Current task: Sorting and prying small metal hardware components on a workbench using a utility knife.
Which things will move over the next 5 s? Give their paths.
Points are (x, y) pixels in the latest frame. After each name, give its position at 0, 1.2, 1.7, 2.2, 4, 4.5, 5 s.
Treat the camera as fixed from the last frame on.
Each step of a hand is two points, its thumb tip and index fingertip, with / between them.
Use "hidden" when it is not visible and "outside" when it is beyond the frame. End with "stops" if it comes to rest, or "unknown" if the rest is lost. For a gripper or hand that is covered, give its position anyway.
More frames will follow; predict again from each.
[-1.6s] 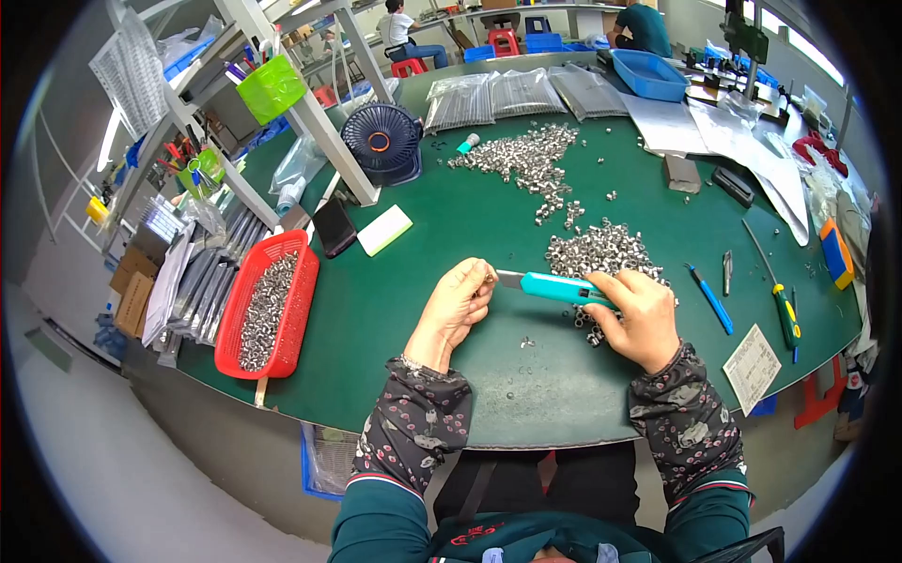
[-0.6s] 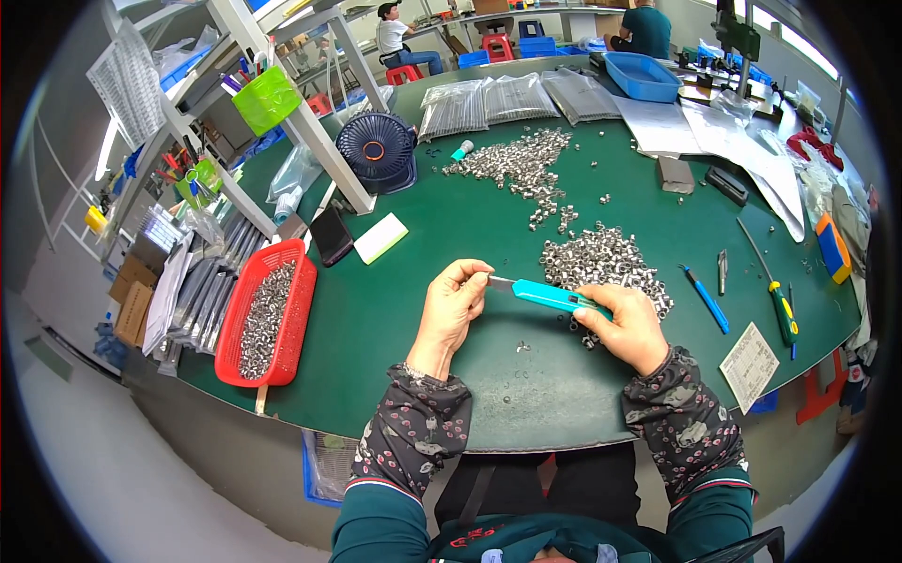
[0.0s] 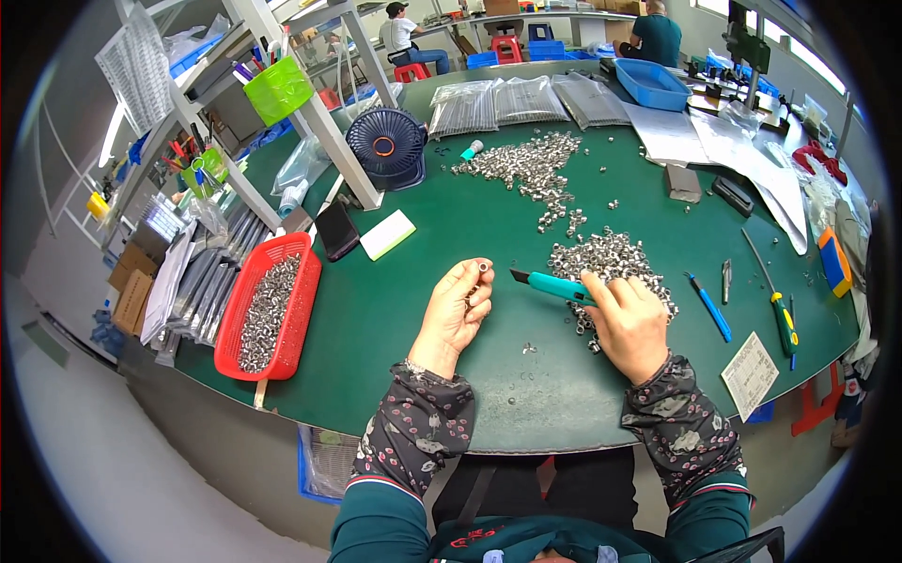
teal utility knife: (558, 287) hidden (554, 300) (562, 280) (581, 258) (581, 263) (559, 294)
small metal ring fitting: hidden hidden hidden hidden (578, 331) (533, 292) (490, 268)
left hand: (473, 262)/(486, 266) (473, 262)/(485, 265) (480, 266)/(492, 266) (485, 269)/(495, 271) (573, 330)/(571, 323) (528, 287)/(528, 289) (479, 263)/(486, 261)

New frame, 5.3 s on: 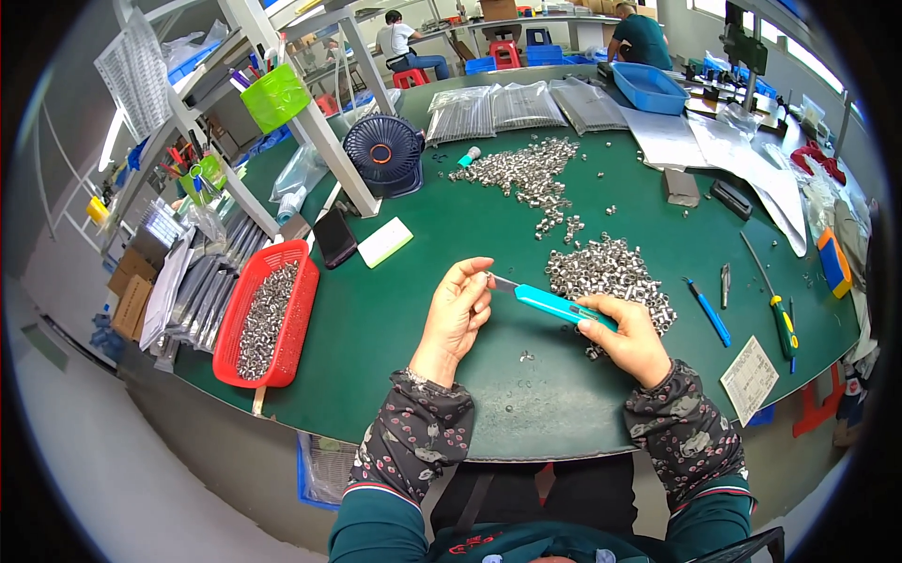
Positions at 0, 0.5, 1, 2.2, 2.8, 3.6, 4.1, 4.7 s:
small metal ring fitting: (489, 280) (489, 285) (490, 287) (492, 307) (487, 279) (489, 287) (478, 275) (488, 277)
left hand: (479, 273)/(488, 268) (482, 274)/(491, 278) (480, 273)/(489, 286) (492, 283)/(484, 311) (477, 274)/(483, 270) (482, 277)/(491, 280) (468, 269)/(483, 274) (481, 274)/(492, 271)
right hand: (581, 327)/(579, 307) (578, 329)/(575, 312) (580, 329)/(581, 304) (592, 328)/(588, 298) (582, 326)/(580, 309) (581, 327)/(581, 306) (593, 320)/(592, 291) (585, 323)/(588, 305)

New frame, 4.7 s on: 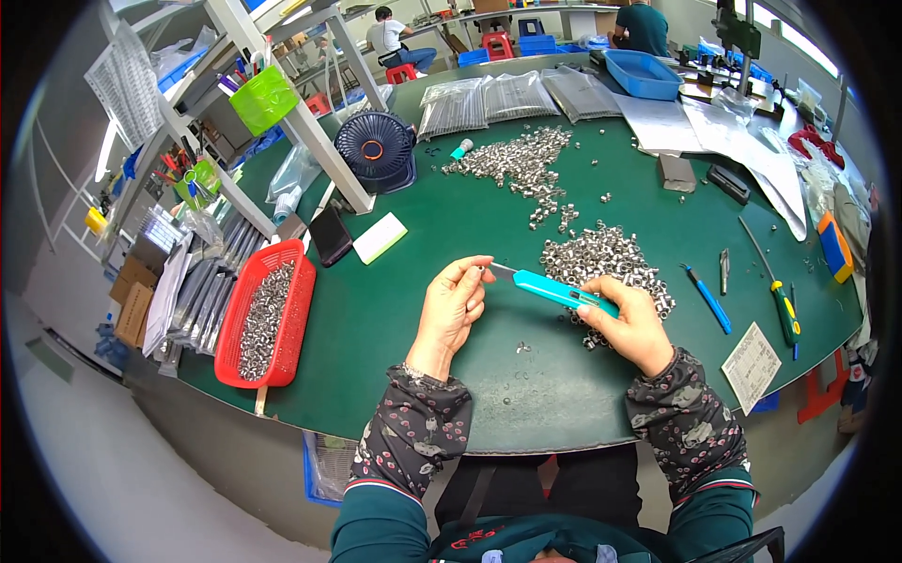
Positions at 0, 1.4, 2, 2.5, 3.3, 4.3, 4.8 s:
teal utility knife: (554, 290) (551, 292) (581, 252) (572, 258) (564, 277) (548, 298) (546, 300)
small metal ring fitting: hidden hidden hidden (586, 345) (484, 273) stops
left hand: (475, 266)/(486, 263) (476, 269)/(483, 263) (465, 265)/(478, 272) (581, 354)/(585, 338) (472, 268)/(480, 265) (476, 266)/(486, 276) (475, 263)/(484, 282)
right hand: (581, 312)/(584, 294) (579, 313)/(580, 296) (606, 285)/(615, 263) (594, 290)/(606, 264) (590, 301)/(597, 278) (578, 318)/(582, 296) (579, 318)/(583, 296)

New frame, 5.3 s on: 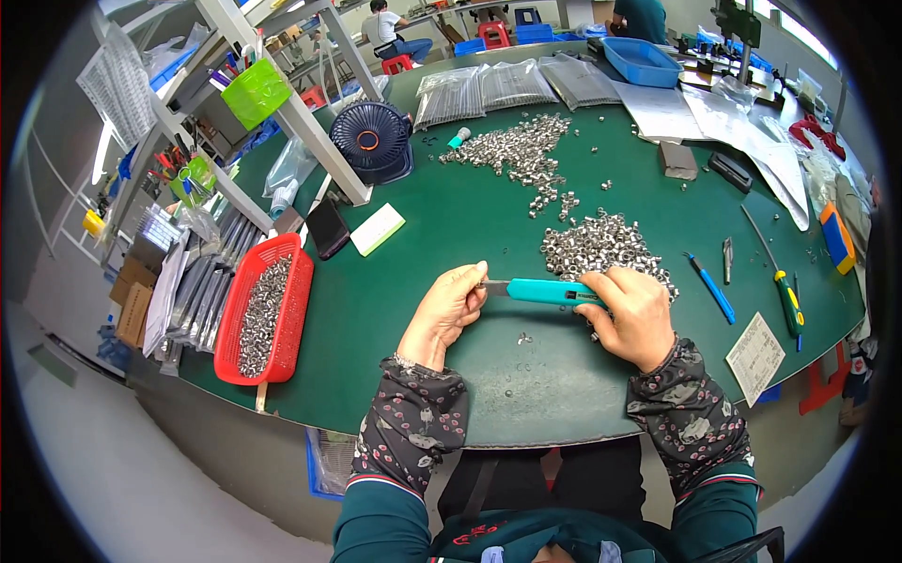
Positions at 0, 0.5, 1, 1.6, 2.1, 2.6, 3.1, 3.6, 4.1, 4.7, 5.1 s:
teal utility knife: (547, 291) (556, 284) (554, 280) (546, 293) (557, 275) (551, 285) (549, 277) (547, 288) (560, 272) (548, 277) (579, 250)
small metal ring fitting: (483, 280) (473, 265) (478, 262) (482, 269) (475, 264) (482, 263) (482, 263) (484, 261) (479, 260) (486, 263) (482, 268)
left hand: (478, 260)/(480, 289) (462, 251)/(477, 269) (465, 254)/(479, 255) (471, 256)/(485, 267) (462, 253)/(482, 258) (472, 257)/(482, 255) (475, 259)/(483, 258) (476, 258)/(483, 255) (472, 256)/(479, 259) (476, 258)/(485, 260) (473, 263)/(485, 264)
right hand: (583, 309)/(588, 284) (588, 309)/(584, 279) (583, 305)/(585, 279) (577, 315)/(576, 294) (585, 299)/(592, 273) (580, 308)/(579, 287) (579, 306)/(587, 280) (576, 310)/(576, 294) (584, 301)/(594, 277) (581, 306)/(589, 282) (601, 283)/(610, 261)

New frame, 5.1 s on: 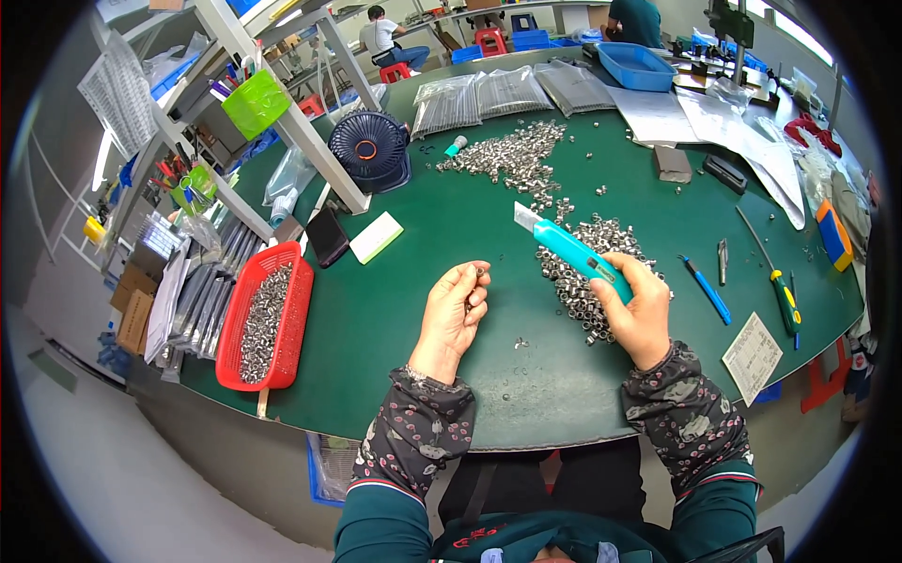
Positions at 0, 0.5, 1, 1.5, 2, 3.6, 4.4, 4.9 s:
teal utility knife: (574, 252) (574, 237) (574, 242) (549, 281) (545, 291) (554, 263) (545, 298) (553, 282)
small metal ring fitting: hidden (581, 334) (535, 293) (476, 262) (480, 270) (476, 273) (482, 285) (472, 275)
left hand: (470, 267)/(482, 268) (572, 337)/(563, 328) (531, 293)/(528, 293) (465, 259)/(476, 256) (472, 262)/(482, 265) (467, 255)/(476, 284) (479, 262)/(475, 293) (467, 257)/(471, 285)
right hand: (596, 284)/(604, 263) (595, 269)/(607, 245) (595, 274)/(607, 250) (575, 304)/(578, 284) (572, 312)/(572, 297) (582, 295)/(588, 267) (577, 315)/(576, 291) (586, 304)/(584, 277)

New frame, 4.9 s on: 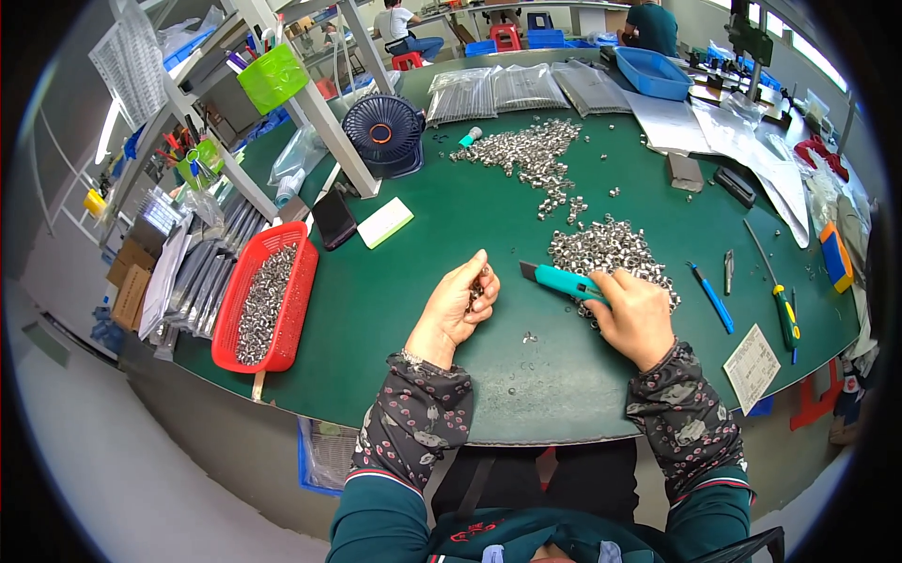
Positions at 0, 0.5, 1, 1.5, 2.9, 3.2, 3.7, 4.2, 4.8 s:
left hand: (479, 251)/(481, 279) (476, 253)/(489, 247) (472, 252)/(490, 257) (475, 251)/(491, 258) (487, 257)/(492, 252) (479, 253)/(484, 248) stops
right hand: (595, 306)/(595, 279) (592, 302)/(599, 275) (581, 314)/(582, 293) (592, 300)/(600, 276) (582, 315)/(591, 294) (580, 311)/(585, 292) (580, 313)/(590, 292) (577, 315)/(580, 301) (593, 298)/(602, 279)

